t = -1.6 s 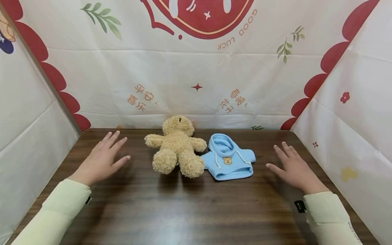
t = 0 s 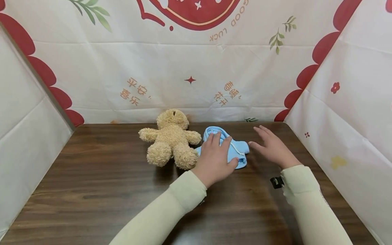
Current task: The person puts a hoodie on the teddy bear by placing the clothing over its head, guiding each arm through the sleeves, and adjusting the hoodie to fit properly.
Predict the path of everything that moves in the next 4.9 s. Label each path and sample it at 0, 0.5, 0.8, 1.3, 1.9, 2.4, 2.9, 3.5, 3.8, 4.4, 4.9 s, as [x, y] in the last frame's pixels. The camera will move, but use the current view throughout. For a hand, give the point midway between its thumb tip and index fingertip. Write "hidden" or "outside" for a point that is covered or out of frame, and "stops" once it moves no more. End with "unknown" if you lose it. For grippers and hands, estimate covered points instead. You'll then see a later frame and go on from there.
light blue toy hoodie: [228, 146] [225, 150] [224, 151] [226, 158] [230, 154] [230, 138] [209, 126] [189, 117] [183, 119] [176, 121] [174, 125]
left hand: [239, 146] [225, 148] [218, 148] [213, 152] [221, 151] [223, 133] [200, 120] [179, 108] [174, 109] [164, 110] [162, 121]
right hand: [258, 136] [246, 135] [240, 140] [240, 147] [245, 145] [246, 132] [231, 120] [212, 111] [206, 112] [198, 115] [194, 126]

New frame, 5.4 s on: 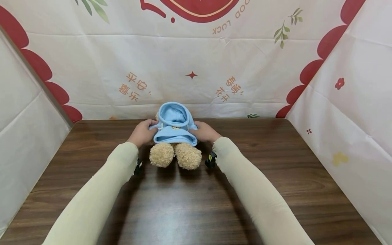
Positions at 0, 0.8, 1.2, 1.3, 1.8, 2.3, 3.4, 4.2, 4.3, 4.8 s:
tan teddy bear: [175, 146] [182, 159] [191, 168] [192, 171] [194, 163] stops
light blue toy hoodie: [175, 127] [182, 137] [188, 145] [190, 146] [193, 143] [192, 133] [191, 135] [191, 131] [191, 128] [190, 112]
left hand: [164, 125] [171, 136] [177, 143] [178, 144] [178, 138] [175, 125] [178, 146] [179, 139] [178, 134] [171, 108]
right hand: [196, 131] [203, 140] [210, 147] [210, 149] [215, 143] [214, 127] [217, 146] [219, 139] [220, 135] [220, 108]

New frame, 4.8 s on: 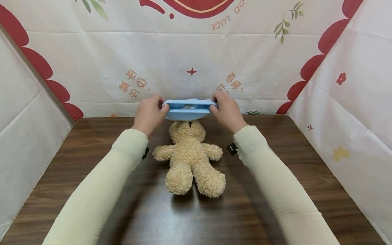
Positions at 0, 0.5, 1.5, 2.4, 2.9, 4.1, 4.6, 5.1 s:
light blue toy hoodie: [189, 109] [186, 108] [187, 116] [191, 116] [191, 117] stops
left hand: [171, 105] [172, 106] [177, 116] [179, 121] [180, 127] [175, 137] [178, 132] [180, 131]
right hand: [220, 105] [215, 107] [208, 123] [214, 120] [210, 127] [214, 138] [214, 138] [209, 132]

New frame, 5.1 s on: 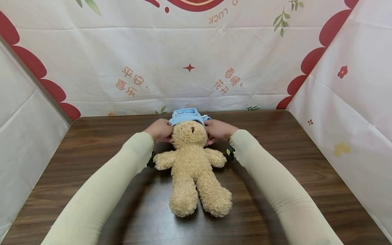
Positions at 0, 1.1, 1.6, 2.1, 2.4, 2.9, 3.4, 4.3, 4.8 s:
tan teddy bear: [193, 165] [192, 157] stops
right hand: [209, 129] [210, 125] [212, 127] [210, 127] [206, 120] [208, 124] [211, 126] [207, 125] [210, 127]

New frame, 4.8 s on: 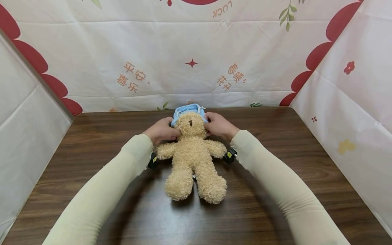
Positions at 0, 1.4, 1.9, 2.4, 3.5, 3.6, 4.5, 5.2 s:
light blue toy hoodie: [189, 111] [189, 115] [189, 115] [188, 118] stops
left hand: [186, 130] [185, 127] [191, 130] [184, 134] [182, 138] [182, 137] [184, 136] [187, 137]
right hand: [213, 124] [209, 124] [208, 130] [209, 131] [211, 132] [211, 131] [211, 130] [208, 129]

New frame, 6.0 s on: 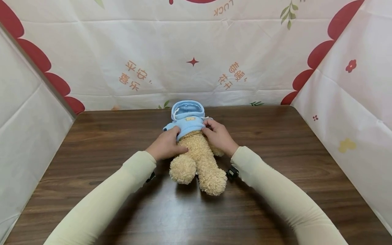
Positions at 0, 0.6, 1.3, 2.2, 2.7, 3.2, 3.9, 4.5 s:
light blue toy hoodie: [188, 120] [191, 121] [188, 123] [192, 119] [192, 119] [190, 124] [189, 128] [190, 130]
left hand: [191, 144] [191, 144] [189, 146] [193, 134] [193, 134] [193, 143] [192, 138] [190, 146]
right hand: [209, 129] [210, 136] [207, 136] [206, 130] [205, 129] [205, 134] [207, 138] [208, 138]

